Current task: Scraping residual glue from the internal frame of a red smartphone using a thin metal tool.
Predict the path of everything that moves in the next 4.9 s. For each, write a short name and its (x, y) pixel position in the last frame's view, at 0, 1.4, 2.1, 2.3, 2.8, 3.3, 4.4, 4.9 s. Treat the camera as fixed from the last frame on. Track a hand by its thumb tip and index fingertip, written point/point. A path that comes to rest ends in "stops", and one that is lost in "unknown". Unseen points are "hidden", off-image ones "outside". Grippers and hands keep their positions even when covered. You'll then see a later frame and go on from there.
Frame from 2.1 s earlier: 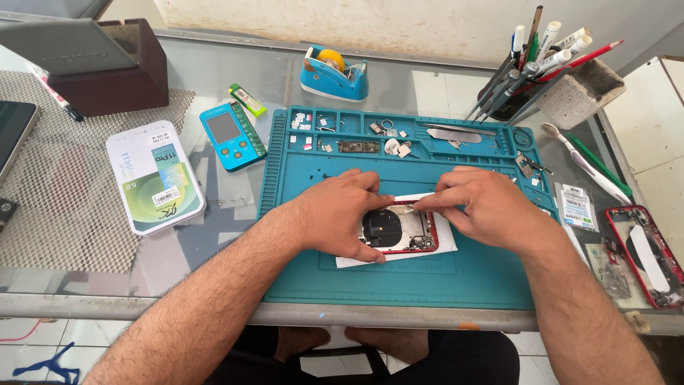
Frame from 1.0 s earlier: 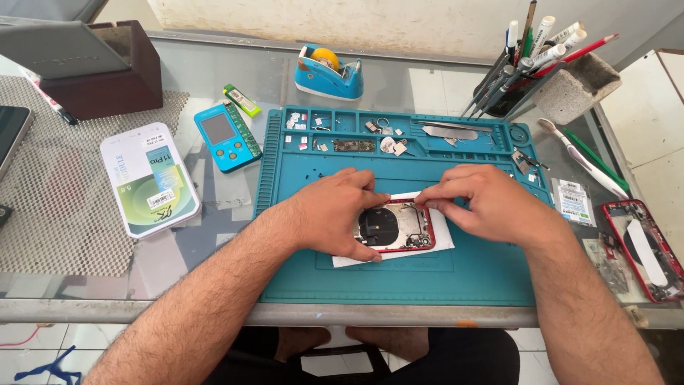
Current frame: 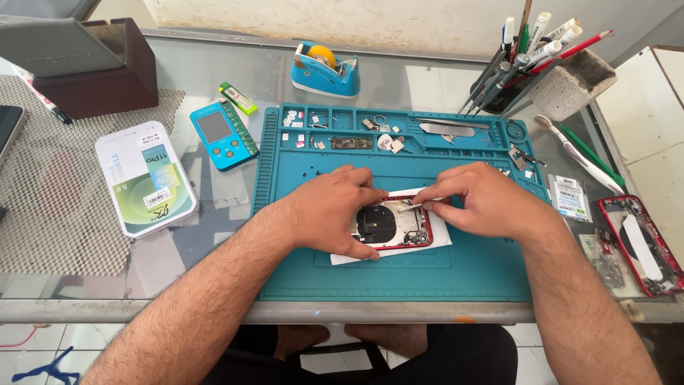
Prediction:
thin metal scraping tool: (423, 203) (427, 201) (431, 197) (475, 170) (641, 83) (651, 95) (500, 169) (619, 60)
left hand: (378, 259)/(379, 199) (380, 258)/(395, 211) (376, 257)/(397, 198) (376, 263)/(399, 193) (369, 264)/(377, 191) stops
right hand: (425, 203)/(411, 200) (425, 205)/(412, 197) (433, 198)/(418, 192) (480, 179)/(465, 172) (638, 82)/(626, 74) (658, 107)/(649, 90) (503, 181)/(489, 174) (608, 62)/(610, 64)

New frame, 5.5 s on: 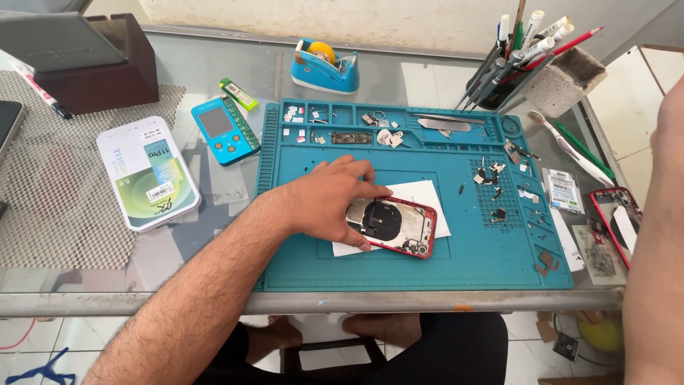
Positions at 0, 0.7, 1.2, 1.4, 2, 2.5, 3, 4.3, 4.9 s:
thin metal scraping tool: (540, 129) (435, 233) (479, 189) (504, 138) (487, 108) (488, 104) (499, 162) (435, 205) (444, 240)
left hand: (368, 250)/(390, 195) (362, 209)/(362, 174) (365, 226)/(384, 168) (369, 199)/(380, 158) (409, 219)/(390, 161) (387, 232)/(407, 175) (382, 296)/(412, 207) (423, 225)/(430, 224) (401, 248)/(414, 192)
right hand: outside (413, 234)/(428, 226) (477, 197)/(469, 184) (510, 148)/(495, 138) (494, 115)/(486, 109) (500, 114)/(489, 108) (509, 171)/(500, 164) (443, 194)/(432, 187) (450, 270)/(447, 257)

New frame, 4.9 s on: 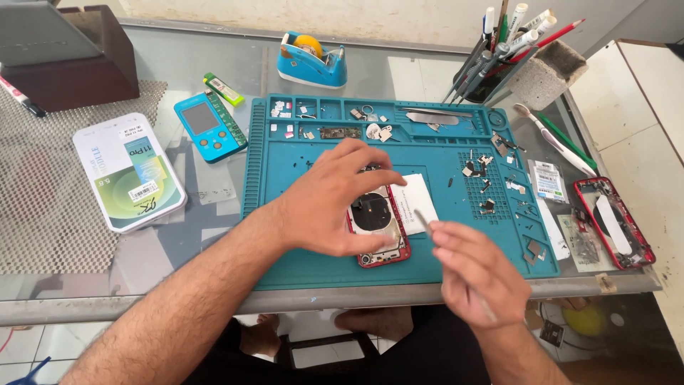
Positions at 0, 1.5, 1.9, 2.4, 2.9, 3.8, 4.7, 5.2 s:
red smartphone frame: (373, 215) (374, 213) (374, 215) (374, 213) (373, 212) (386, 200) (371, 194) (372, 193)
thin metal scraping tool: (433, 232) (413, 260) (414, 260) (413, 257) (412, 255) (520, 259) (474, 223) (450, 204)
left hand: (391, 241)/(401, 185) (376, 282)/(394, 178) (377, 283)/(393, 178) (376, 281)/(394, 178) (374, 281)/(393, 177) (382, 252)/(410, 154) (326, 179)/(396, 192) (333, 159)/(395, 201)
right hand: (440, 261)/(436, 249) (414, 266)/(402, 259) (414, 260)/(401, 251) (414, 260)/(401, 250) (416, 256)/(400, 247) (491, 241)/(471, 230) (411, 190)/(410, 169) (409, 187)/(407, 172)

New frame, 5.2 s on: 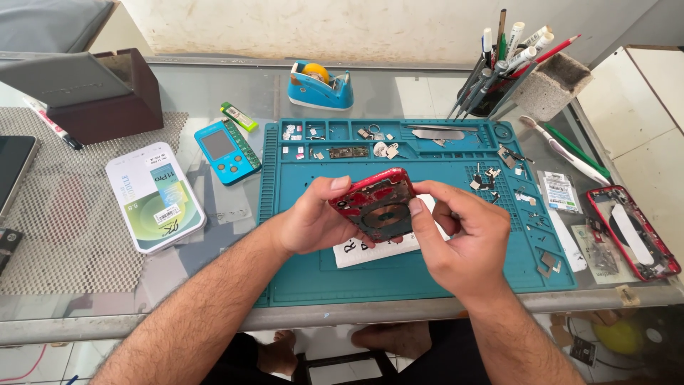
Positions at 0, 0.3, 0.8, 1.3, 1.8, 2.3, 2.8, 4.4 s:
red smartphone frame: (381, 209) (381, 209) (382, 208) (382, 211) (382, 218) (380, 217) (379, 216) (363, 178)
thin metal scraping tool: (455, 217) (455, 215) (455, 198) (460, 174) (448, 170) (442, 172) (442, 172) (448, 233)
left hand: (343, 178)/(403, 216) (344, 176)/(400, 219) (347, 169)/(401, 218) (349, 163)/(409, 224) (352, 172)/(407, 228) (353, 169)/(405, 228) (355, 168)/(401, 232) (330, 167)/(390, 172)
right hand: (415, 201)/(412, 188) (407, 196)/(413, 190) (408, 181)/(412, 176) (417, 185)/(406, 176) (422, 191)/(398, 186) (410, 199)/(395, 191) (405, 199)/(392, 190) (418, 230)/(418, 221)

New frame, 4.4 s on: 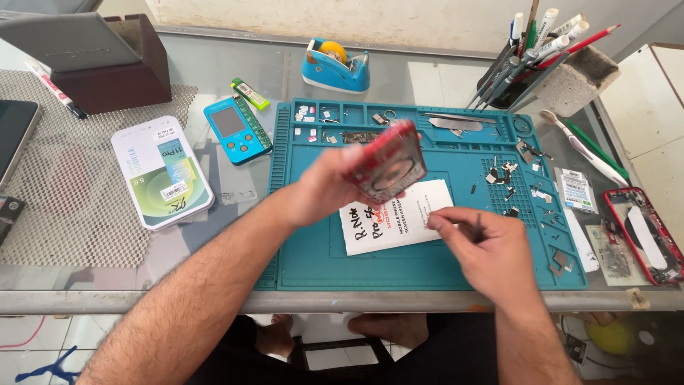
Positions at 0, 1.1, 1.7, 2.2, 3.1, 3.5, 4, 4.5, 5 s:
red smartphone frame: (388, 165) (401, 214) (396, 210) stops
thin metal scraping tool: (466, 227) (675, 53) (472, 242) (440, 265) (437, 254) (434, 267) (438, 262) stops
left hand: (356, 150)/(414, 160) (398, 282)/(427, 184) (398, 276)/(412, 168) (400, 272)/(393, 163) (399, 269)/(408, 170) stops
right hand: (435, 222)/(435, 213) outside (464, 249)/(458, 228) (428, 266)/(424, 253) (423, 254)/(419, 242) (419, 257)/(416, 245) (424, 258)/(421, 246) stops

